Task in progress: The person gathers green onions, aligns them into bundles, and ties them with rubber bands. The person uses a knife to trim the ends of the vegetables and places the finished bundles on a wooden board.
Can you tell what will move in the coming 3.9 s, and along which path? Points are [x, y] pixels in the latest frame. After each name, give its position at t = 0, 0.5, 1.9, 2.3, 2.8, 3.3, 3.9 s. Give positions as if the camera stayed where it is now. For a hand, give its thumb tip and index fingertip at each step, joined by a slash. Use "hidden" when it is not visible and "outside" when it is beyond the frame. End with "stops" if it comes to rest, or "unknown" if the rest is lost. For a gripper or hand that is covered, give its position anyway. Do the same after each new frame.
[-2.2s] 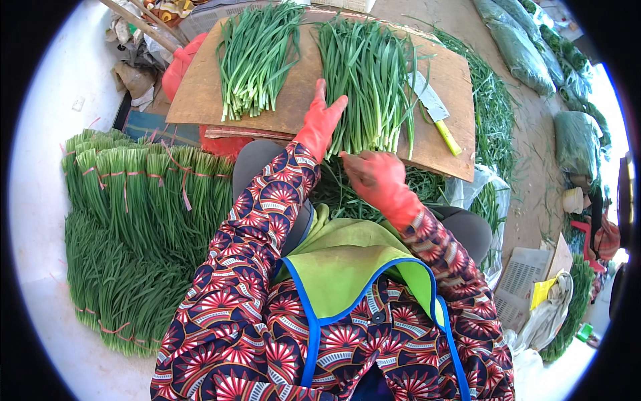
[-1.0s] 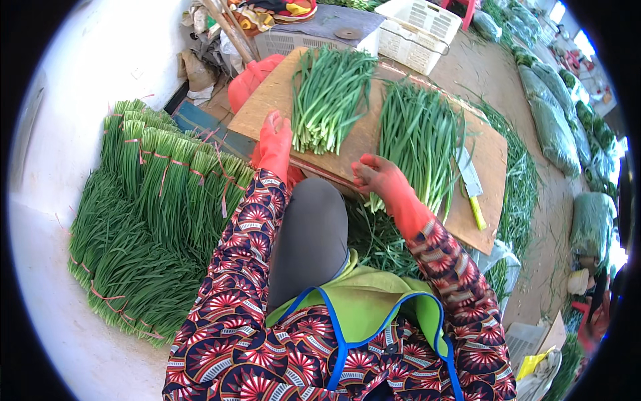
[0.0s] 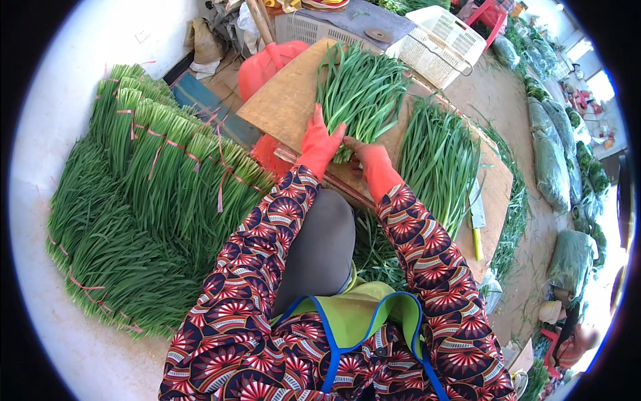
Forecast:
small handful of green onions: hidden [372, 122] [363, 114] [376, 113] [378, 117] [494, 96] hidden
left hand: [340, 127]/[311, 104] [334, 127]/[308, 105] [336, 140]/[306, 105] unknown
right hand: [343, 141]/[350, 153] [353, 149]/[352, 151] [341, 144]/[350, 146] [330, 144]/[337, 155] [352, 144]/[349, 147] [485, 112]/[479, 111] [395, 221]/[404, 222]

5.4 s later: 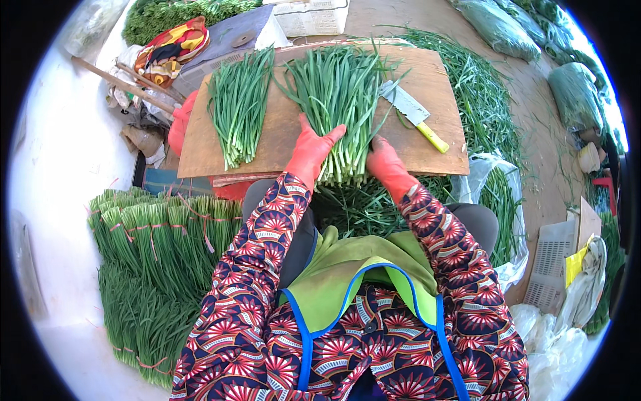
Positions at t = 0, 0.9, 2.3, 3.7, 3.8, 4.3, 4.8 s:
pink tie strip: hidden hidden hidden [266, 219] [251, 216] [268, 198] [333, 217]
left hand: [343, 129]/[308, 113] [317, 127]/[300, 124] [246, 202]/[246, 203] [257, 225]/[260, 225] [243, 228]/[248, 225] [257, 220]/[268, 213] [272, 237]/[273, 224]
right hand: [365, 147]/[365, 140] [312, 205]/[309, 199] [379, 240]/[376, 231] [370, 232]/[369, 224] [360, 229]/[357, 222] [274, 220]/[271, 218] [348, 228]/[343, 224]

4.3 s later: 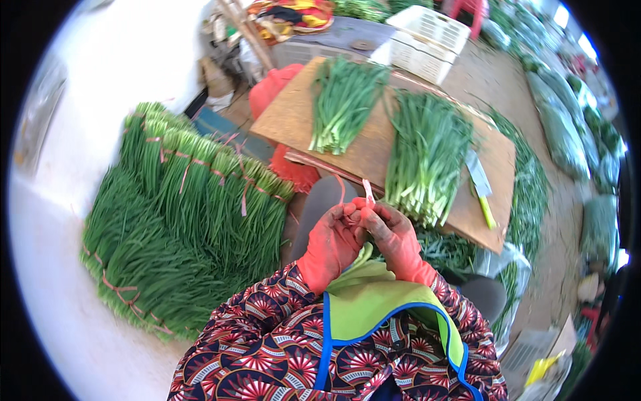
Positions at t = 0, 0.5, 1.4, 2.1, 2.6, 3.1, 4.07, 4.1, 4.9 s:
large bunch of green onions: [426, 158] [426, 158] [426, 158] [426, 158] [426, 158] [441, 152] [433, 144] stops
pink tie strip: [365, 192] [399, 236] [388, 241] [412, 223] [422, 198] [433, 167] [418, 163] [417, 164] [422, 161]
left hand: [338, 206]/[355, 205] [344, 227]/[343, 217] [377, 218]/[380, 226] [381, 158]/[382, 163] [383, 154]/[385, 158] [420, 156]/[417, 160] [418, 168]/[416, 161] [418, 167]/[417, 160] [421, 164]/[424, 159]
right hand: [368, 213]/[357, 211] [407, 250]/[403, 246] [396, 252]/[386, 249] [419, 235]/[415, 235] [461, 198]/[465, 202] [451, 165]/[442, 171] [423, 171]/[422, 157] stops

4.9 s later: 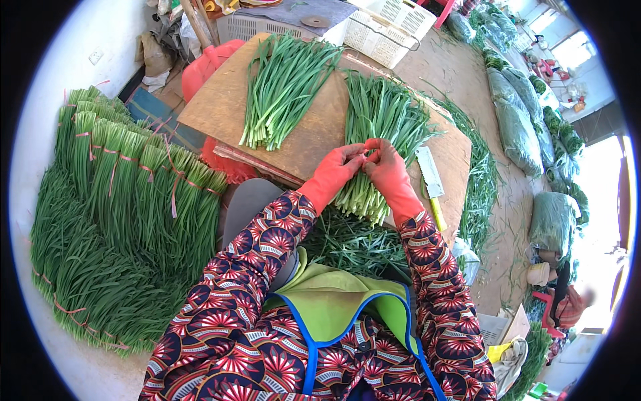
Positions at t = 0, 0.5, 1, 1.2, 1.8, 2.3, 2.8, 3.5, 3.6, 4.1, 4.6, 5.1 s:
large bunch of green onions: [379, 135] [379, 128] [379, 128] [378, 130] [377, 138] [367, 153] [375, 169] [405, 64] [377, 29] [453, 110] [402, 149] [402, 144]
pink tie strip: [365, 154] [377, 153] [349, 155] [354, 161] [357, 168] [363, 190] [371, 219] [378, 168] [376, 167] [369, 162] [370, 156] [372, 156]
left hand: [363, 158]/[367, 152] [372, 150]/[365, 148] [377, 217]/[374, 204] [362, 223]/[357, 208] [361, 148]/[334, 141] [341, 180]/[358, 189] [362, 212]/[367, 196] [353, 116]/[353, 102] [332, 96]/[337, 87] [431, 125]/[431, 101] [328, 87]/[324, 82] [329, 117]/[338, 112]
right hand: [366, 164]/[369, 146] [372, 157]/[377, 131] [370, 146]/[361, 143] [384, 164]/[374, 160] [374, 170]/[394, 159] [364, 171]/[388, 146] [387, 193]/[374, 172] [382, 133]/[403, 97] [377, 117]/[407, 80] [402, 132]/[405, 121] [396, 186]/[392, 177] [345, 146]/[346, 144]

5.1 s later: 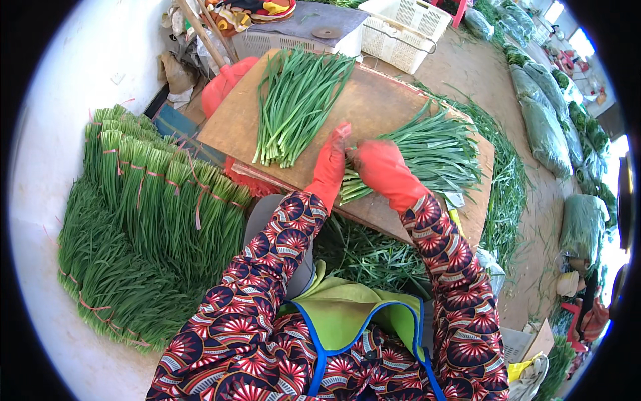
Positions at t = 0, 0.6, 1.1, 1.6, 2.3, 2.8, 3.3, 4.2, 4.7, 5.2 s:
large bunch of green onions: [413, 155] [407, 156] [413, 154] [427, 149] [414, 163] [392, 173] [399, 176] stops
pink tie strip: [379, 171] [380, 172] [374, 175] [376, 159] [396, 199] [379, 201] [389, 206] [399, 214] [391, 219] [396, 224]
left hand: [335, 133]/[347, 125] [331, 131]/[336, 118] [368, 196]/[368, 137] [360, 179]/[362, 137] [382, 183]/[387, 173] [370, 194]/[382, 207] [385, 199]/[394, 206] [396, 201]/[394, 199] [387, 223]/[394, 219] [393, 235]/[376, 213]
right hand: [353, 161]/[356, 159] [398, 156]/[401, 149] [383, 183]/[380, 179] [382, 138]/[377, 144] [396, 149]/[388, 151] [386, 241]/[394, 221] [367, 311]/[380, 308] [386, 242]/[392, 242] [391, 245]/[399, 245] [392, 254]/[400, 255]

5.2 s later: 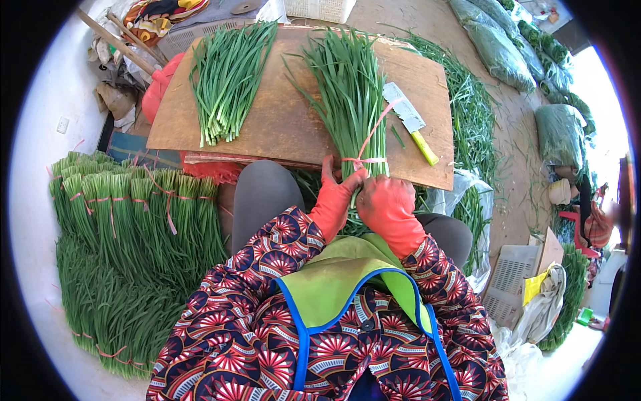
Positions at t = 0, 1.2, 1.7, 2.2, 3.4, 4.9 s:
large bunch of green onions: [353, 110] [315, 118] [313, 116] [326, 125] [318, 122] [319, 124]
pink tie strip: [361, 160] [287, 140] [282, 143] [335, 148] stops
left hand: [360, 172]/[338, 156] [316, 148]/[341, 153] [303, 148]/[337, 151] [311, 149]/[351, 158] [314, 150]/[349, 153] [316, 150]/[354, 155]
right hand: [365, 192]/[373, 190] [315, 140]/[339, 120] [316, 139]/[346, 123] [357, 187]/[369, 193] [352, 190]/[364, 194] [364, 168]/[369, 170]

